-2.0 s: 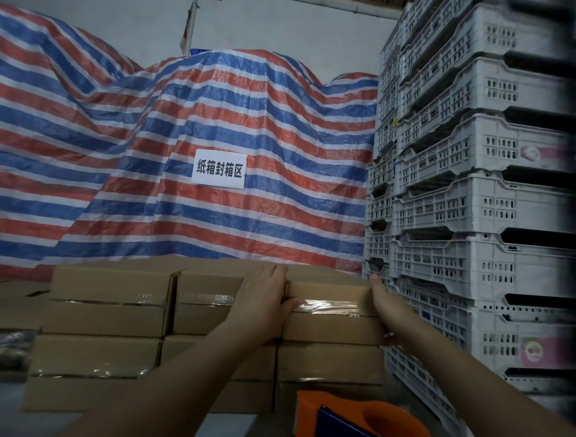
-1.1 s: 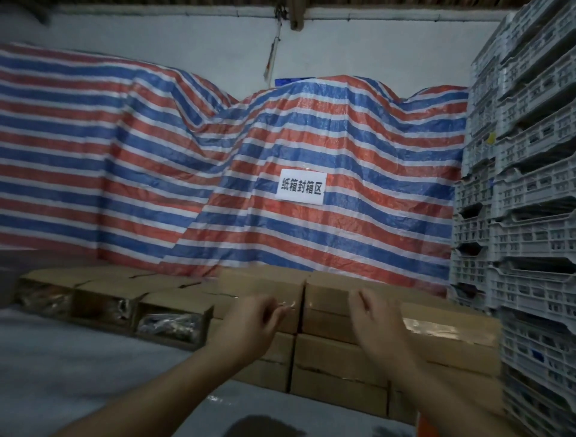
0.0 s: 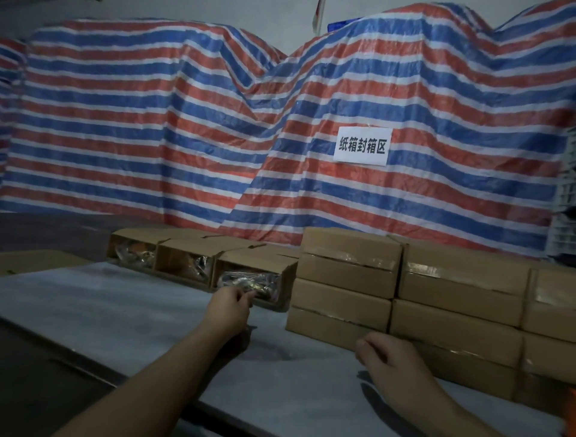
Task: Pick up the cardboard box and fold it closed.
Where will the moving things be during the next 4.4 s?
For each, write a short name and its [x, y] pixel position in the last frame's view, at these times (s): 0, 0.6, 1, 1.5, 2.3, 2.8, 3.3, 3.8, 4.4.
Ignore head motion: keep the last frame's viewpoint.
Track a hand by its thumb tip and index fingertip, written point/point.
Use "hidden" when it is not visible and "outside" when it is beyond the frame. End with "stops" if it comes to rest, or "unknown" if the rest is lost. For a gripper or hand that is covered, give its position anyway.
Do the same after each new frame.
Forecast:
brown cardboard box: [256, 275] [253, 278] [252, 273] [254, 278] [289, 309] [452, 356] [452, 359] [435, 354] [445, 360]
left hand: [250, 291]/[250, 306] [217, 270]/[219, 266] [207, 263]/[211, 269] [190, 248]/[202, 270] [215, 223]/[223, 243] [387, 288]/[394, 281] [379, 261]/[388, 292] [374, 283]/[375, 300] [371, 281]/[380, 293]
right hand: [353, 340]/[362, 365] [250, 255]/[256, 259] [255, 277]/[259, 265] [258, 263]/[256, 257] [309, 256]/[298, 257] [462, 290]/[466, 298] [554, 271]/[525, 289] [543, 282]/[491, 298] [540, 286]/[534, 271]

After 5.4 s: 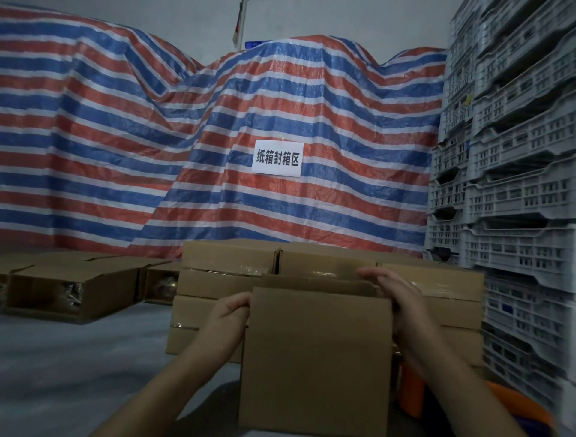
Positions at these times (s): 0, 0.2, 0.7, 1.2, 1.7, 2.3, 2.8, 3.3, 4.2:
brown cardboard box: [317, 356] [315, 358] [315, 358] [312, 358] [312, 360] [306, 364] [307, 368] [307, 372] [305, 377]
orange and blue tape dispenser: [500, 410] [500, 410] [500, 410] [500, 410] [500, 410] [500, 410] [500, 410] [500, 410] [463, 412]
left hand: [255, 302]/[278, 305] [255, 303]/[276, 304] [241, 275]/[262, 280] [274, 297]/[270, 270] [269, 296]/[267, 273] [266, 306]/[272, 291] [258, 285]/[268, 284] [253, 285]/[270, 304] [333, 318]/[315, 299]
right hand: [374, 277]/[354, 275] [374, 288]/[363, 283] [349, 314]/[342, 325] [358, 306]/[346, 321] [354, 304]/[341, 311] [351, 298]/[337, 302] [351, 314]/[345, 284] [343, 317]/[333, 311] [416, 372]/[455, 389]

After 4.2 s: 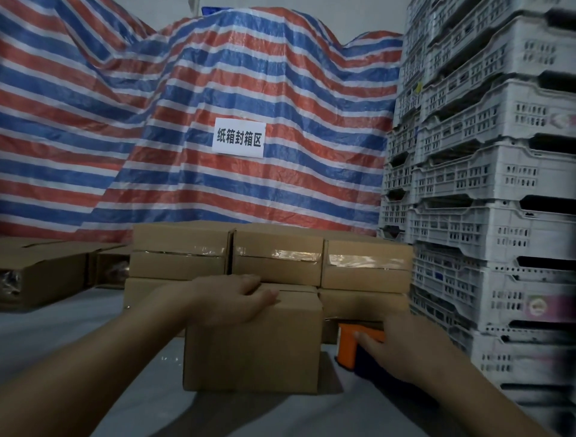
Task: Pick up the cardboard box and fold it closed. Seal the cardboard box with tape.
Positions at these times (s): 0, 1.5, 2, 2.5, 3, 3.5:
orange and blue tape dispenser: [378, 356] [288, 251] [287, 252] [284, 253] [298, 258] [290, 265]
left hand: [278, 289]/[266, 274] [236, 238]/[244, 250] [234, 242]/[241, 246] [228, 248]/[228, 254] [195, 245]/[197, 251] [180, 277]/[180, 284]
right hand: [350, 331]/[380, 342] [275, 208]/[275, 234] [275, 208]/[275, 237] [264, 211]/[273, 237] [269, 221]/[286, 246] [247, 241]/[267, 250]

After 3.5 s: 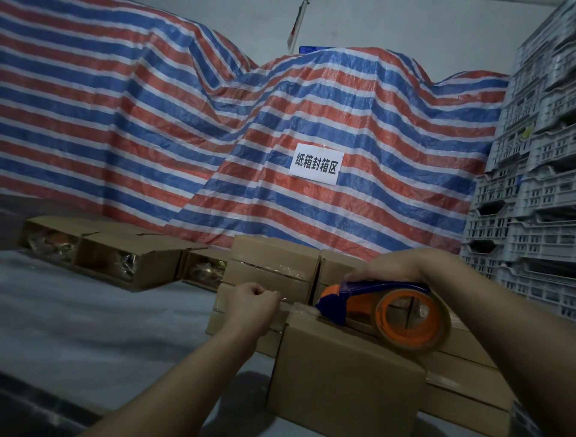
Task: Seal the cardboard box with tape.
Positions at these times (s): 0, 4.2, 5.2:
brown cardboard box: [345, 377] [352, 394] [353, 395]
orange and blue tape dispenser: [392, 311] outside outside
left hand: [274, 294]/[272, 302] [414, 334]/[398, 338] [433, 347]/[401, 340]
right hand: [340, 273]/[355, 286] [458, 347]/[502, 371] [457, 388]/outside

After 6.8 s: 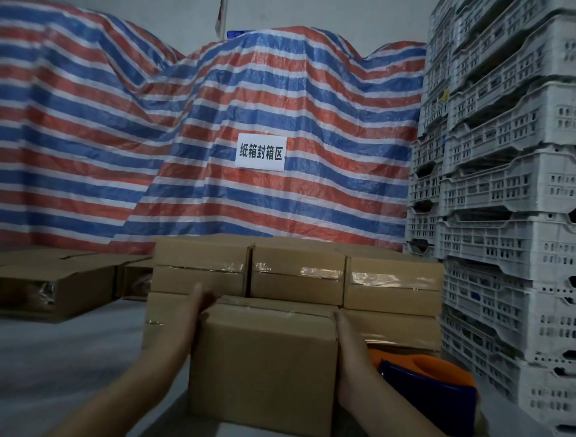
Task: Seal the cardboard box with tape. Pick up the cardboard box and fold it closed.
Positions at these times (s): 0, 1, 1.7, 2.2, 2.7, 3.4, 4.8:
brown cardboard box: [265, 365] [252, 217] [234, 194] [231, 220] stops
left hand: [200, 282]/[223, 287] [197, 163]/[206, 186] [211, 167]/[215, 182] [207, 194]/[210, 210] [149, 191]/[147, 197] [47, 255]/[30, 284] outside
right hand: [330, 308]/[306, 323] [291, 216]/[319, 190] [257, 183]/[254, 195] [259, 207]/[257, 222] [260, 181]/[266, 194] [129, 179]/[140, 195] [61, 281]/[68, 276]

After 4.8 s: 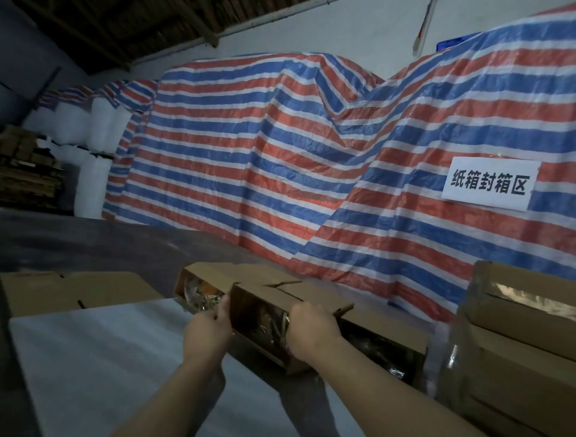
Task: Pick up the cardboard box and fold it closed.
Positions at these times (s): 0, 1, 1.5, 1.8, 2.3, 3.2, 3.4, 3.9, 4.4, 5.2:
brown cardboard box: [275, 323] [295, 357] outside outside outside outside outside outside outside outside
left hand: [223, 294]/[231, 325] [220, 240]/[255, 272] [333, 291]/[380, 352] [568, 426]/outside outside outside outside outside outside outside
right hand: [293, 330]/[296, 323] [357, 298]/[357, 302] [558, 429]/[529, 407] outside outside unknown

